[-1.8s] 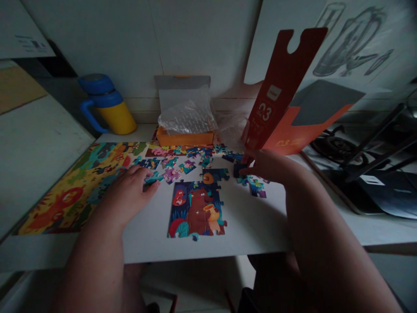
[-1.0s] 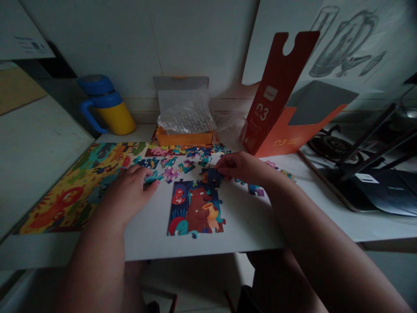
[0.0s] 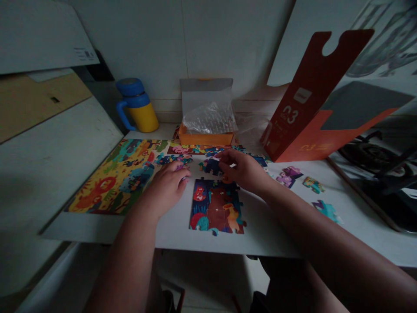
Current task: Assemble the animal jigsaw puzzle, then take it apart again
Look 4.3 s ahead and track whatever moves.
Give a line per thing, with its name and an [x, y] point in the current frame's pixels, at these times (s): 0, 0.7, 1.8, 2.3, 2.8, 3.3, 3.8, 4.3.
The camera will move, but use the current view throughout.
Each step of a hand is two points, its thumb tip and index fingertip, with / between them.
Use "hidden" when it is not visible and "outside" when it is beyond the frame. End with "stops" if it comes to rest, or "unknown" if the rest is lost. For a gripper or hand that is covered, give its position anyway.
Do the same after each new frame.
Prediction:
dark blue edge puzzle piece: [212, 166] [203, 166] [203, 174] stops
dark green leafy edge puzzle piece: [260, 161] [260, 161] [260, 161] [259, 160] [259, 159] [256, 158] [243, 155] [243, 157]
left hand: [186, 178]/[191, 176] [187, 180]/[192, 181] [195, 191]/[192, 181] [191, 182]/[191, 175] [180, 176]/[177, 173] stops
right hand: [220, 166]/[217, 160] [212, 164]/[208, 161] [216, 160]/[213, 157] [247, 152]/[244, 154] [258, 159]/[261, 153] [256, 165]/[257, 160] [247, 152]/[247, 158] [247, 161]/[239, 157]

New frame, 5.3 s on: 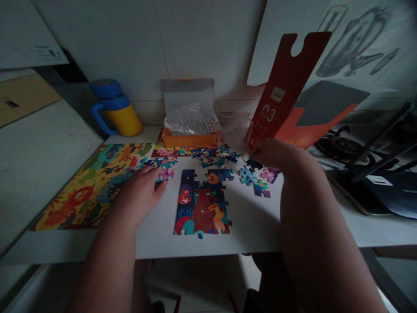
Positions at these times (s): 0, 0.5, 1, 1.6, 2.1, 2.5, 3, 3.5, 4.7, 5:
dark green leafy edge puzzle piece: [254, 163] [285, 185] [304, 167] [274, 171] [268, 175] [267, 177] [270, 178] [268, 181] [249, 177] [243, 178]
turquoise patterned puzzle piece: hidden hidden [154, 179] [153, 184] [153, 183] [153, 184] [155, 177] [163, 177] [171, 193] [172, 193]
left hand: [165, 180]/[164, 177] [170, 180]/[172, 177] [144, 170]/[144, 171] [159, 187]/[152, 182] [157, 188]/[147, 182] [155, 188]/[146, 185] [162, 182]/[152, 180] [161, 171]/[159, 172] [174, 183]/[176, 181] [174, 183]/[175, 182]
right hand: [253, 156]/[255, 161] [287, 175]/[285, 181] [315, 160]/[312, 161] [280, 163]/[280, 164] [274, 167]/[273, 168] [270, 168]/[270, 170] [272, 169]/[273, 173] [267, 172]/[268, 174] [252, 182]/[247, 168] [253, 184]/[245, 169]

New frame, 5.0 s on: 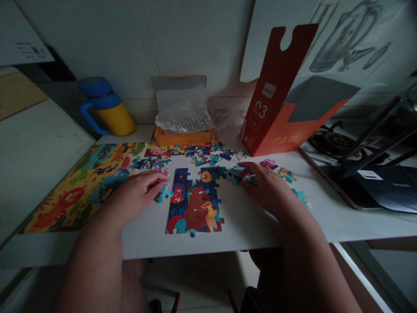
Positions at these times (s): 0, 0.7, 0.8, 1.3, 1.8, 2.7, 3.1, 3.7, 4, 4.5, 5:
dark green leafy edge puzzle piece: [236, 176] [230, 177] [225, 183] [185, 231] [173, 250] [173, 246] [172, 246] [171, 243] [171, 244] [171, 251] [171, 251]
left hand: [166, 183]/[168, 181] [172, 184]/[176, 181] [172, 184]/[176, 181] [171, 186]/[177, 184] [169, 187]/[177, 186] [170, 187]/[177, 188] [171, 186]/[177, 188] [172, 186]/[176, 187] [172, 186]/[176, 186] [193, 243]/[203, 202] [204, 231]/[212, 202]
right hand: [246, 181]/[238, 167] [239, 181]/[234, 176] [243, 178]/[237, 176] [201, 226]/[200, 234] [183, 246]/[187, 256] [188, 245]/[185, 253] [174, 262]/[178, 251] [171, 256]/[175, 240] [169, 259]/[175, 234] [205, 163]/[194, 161] [208, 163]/[199, 162]

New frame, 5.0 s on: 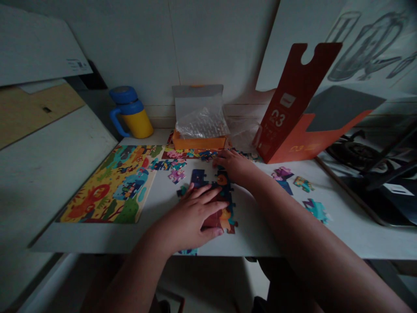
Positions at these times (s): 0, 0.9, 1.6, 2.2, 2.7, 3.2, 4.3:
dark blue edge puzzle piece: [198, 175] [198, 175] [198, 175] [188, 176] [188, 176] [188, 176] [192, 172]
dark green leafy edge puzzle piece: [188, 250] [188, 250] [188, 250] [185, 250] [185, 250] [185, 248] [186, 232]
partly assembled bear puzzle: [214, 213] [214, 213] [214, 213] [205, 208] [205, 208] [205, 206] [205, 200]
left hand: [220, 234]/[228, 206] [218, 232]/[217, 196] [213, 233]/[211, 196] [207, 227]/[205, 193] [209, 227]/[209, 194] [209, 226]/[210, 194] [185, 242]/[191, 204]
right hand: [223, 167]/[213, 166] [236, 168]/[226, 166] [235, 187]/[237, 190] [234, 166]/[224, 163] [239, 167]/[234, 168] [225, 178]/[220, 169] [228, 176]/[225, 168]

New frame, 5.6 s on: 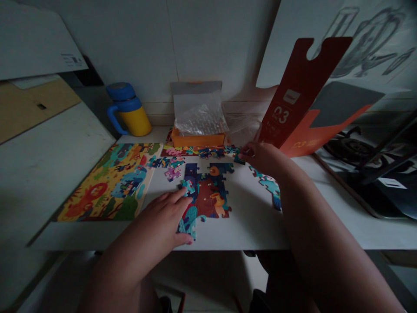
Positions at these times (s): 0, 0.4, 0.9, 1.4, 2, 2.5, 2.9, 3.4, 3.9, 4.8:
teal leaf-patterned puzzle piece: hidden hidden hidden hidden hidden hidden [232, 150] [214, 169] [201, 194] [203, 228]
left hand: [186, 235]/[191, 201] [187, 236]/[191, 203] [186, 239]/[192, 215] [187, 239]/[192, 215] [185, 239]/[192, 215] [185, 237]/[193, 214] [186, 237]/[192, 214] [182, 229]/[190, 203] [185, 229]/[190, 209] [186, 228]/[189, 207]
right hand: [242, 156]/[242, 157] [240, 157]/[240, 156] [238, 157]/[237, 156] [239, 157]/[238, 158] [246, 154]/[244, 155] [244, 151]/[247, 151] [228, 150]/[239, 147] [217, 170]/[214, 161] [207, 203]/[210, 189] [205, 234]/[206, 219]

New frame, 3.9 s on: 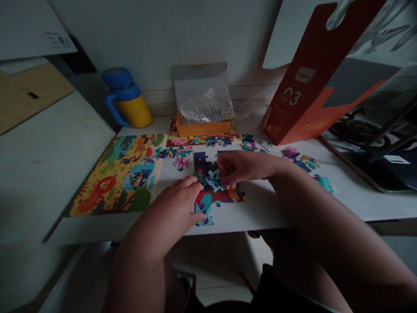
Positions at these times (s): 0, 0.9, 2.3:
teal leaf-patterned puzzle piece: [215, 180] [220, 212] [222, 213]
right hand: [223, 188]/[224, 174] [225, 216]/[222, 203] [220, 159]/[226, 161]

